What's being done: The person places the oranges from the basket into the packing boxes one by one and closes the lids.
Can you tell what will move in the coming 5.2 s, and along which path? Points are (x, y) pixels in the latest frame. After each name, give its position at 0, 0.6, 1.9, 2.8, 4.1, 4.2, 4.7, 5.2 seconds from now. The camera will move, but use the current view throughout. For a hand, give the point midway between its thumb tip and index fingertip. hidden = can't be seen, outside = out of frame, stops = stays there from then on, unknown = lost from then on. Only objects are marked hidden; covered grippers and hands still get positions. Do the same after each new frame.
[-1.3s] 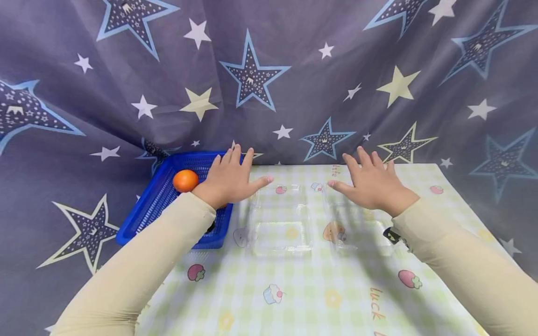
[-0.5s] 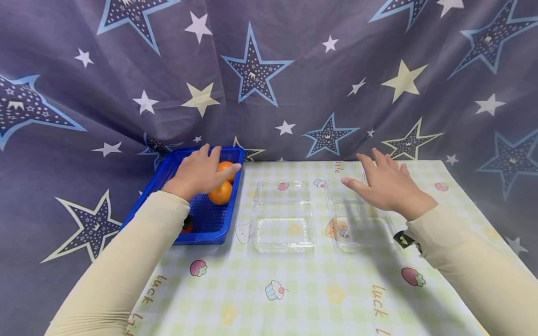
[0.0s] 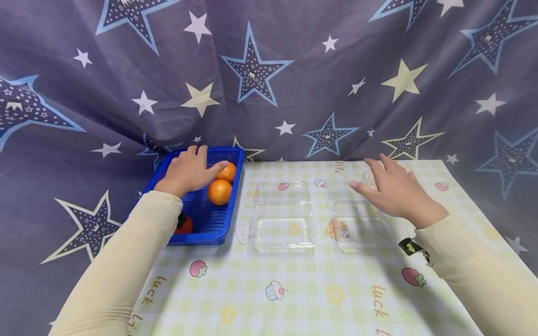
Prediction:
large orange: (188, 176) (188, 176) (188, 176) (197, 178) (201, 190) (201, 191) (199, 191) (196, 189)
left hand: (210, 156) (203, 161) (188, 175) (192, 178) (196, 193) (197, 192) (195, 192) (192, 187)
right hand: (350, 171) (362, 182) (378, 205) (384, 209) (386, 210) stops

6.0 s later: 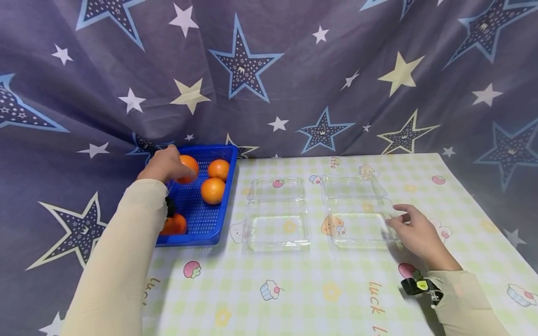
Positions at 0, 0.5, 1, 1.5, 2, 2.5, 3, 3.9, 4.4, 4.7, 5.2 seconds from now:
large orange: (187, 168) (191, 157) (196, 156) (205, 158) (230, 164) (258, 167) (291, 167) (347, 180) (362, 192) (367, 199) (374, 210)
left hand: (182, 167) (187, 155) (191, 154) (202, 157) (229, 162) (257, 165) (286, 167) (343, 178) (354, 191) (359, 199) (365, 210)

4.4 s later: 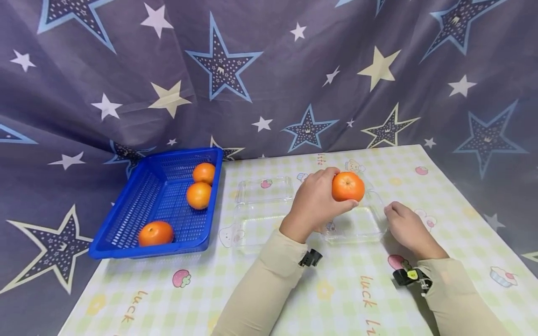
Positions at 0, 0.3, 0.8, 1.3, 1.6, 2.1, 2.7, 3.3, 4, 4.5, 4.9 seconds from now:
large orange: (348, 188) (353, 194) (361, 205) (363, 209) (363, 213) stops
left hand: (340, 188) (345, 195) (352, 206) (353, 210) (353, 214) (354, 215) (353, 214) (353, 213) (334, 203) (304, 193) (285, 189)

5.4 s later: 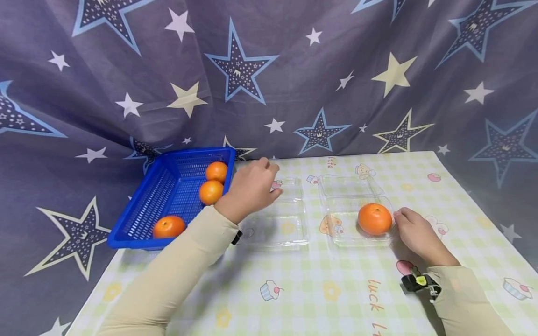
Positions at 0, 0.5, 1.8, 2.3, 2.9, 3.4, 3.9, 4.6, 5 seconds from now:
left hand: (272, 181) (249, 173) (213, 173) (209, 178) (210, 187) (211, 190) (210, 197) (209, 201) (207, 197)

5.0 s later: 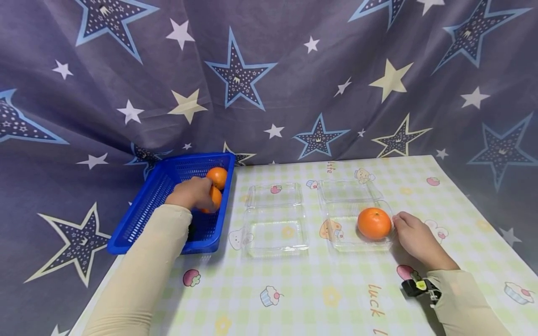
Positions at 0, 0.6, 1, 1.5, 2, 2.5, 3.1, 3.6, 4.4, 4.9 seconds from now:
yellowish orange: (211, 199) (207, 181) (207, 173) (212, 169) (219, 168) (231, 174) (242, 175) (261, 179) (269, 183) (282, 187)
left hand: (207, 201) (204, 182) (203, 174) (206, 168) (214, 167) (227, 171) (239, 172) (260, 174) (271, 182) (280, 185)

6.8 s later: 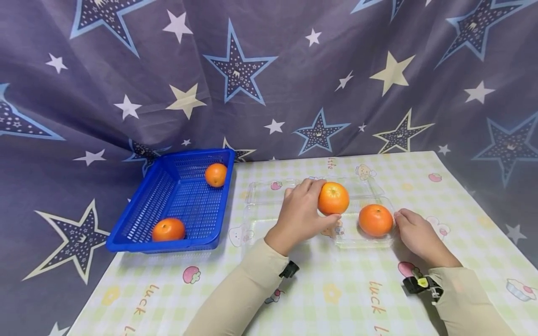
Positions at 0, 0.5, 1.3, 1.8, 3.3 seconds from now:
yellowish orange: (333, 199) (344, 207) (350, 215) (349, 217) (348, 222)
left hand: (326, 200) (335, 208) (343, 215) (343, 216) (340, 221)

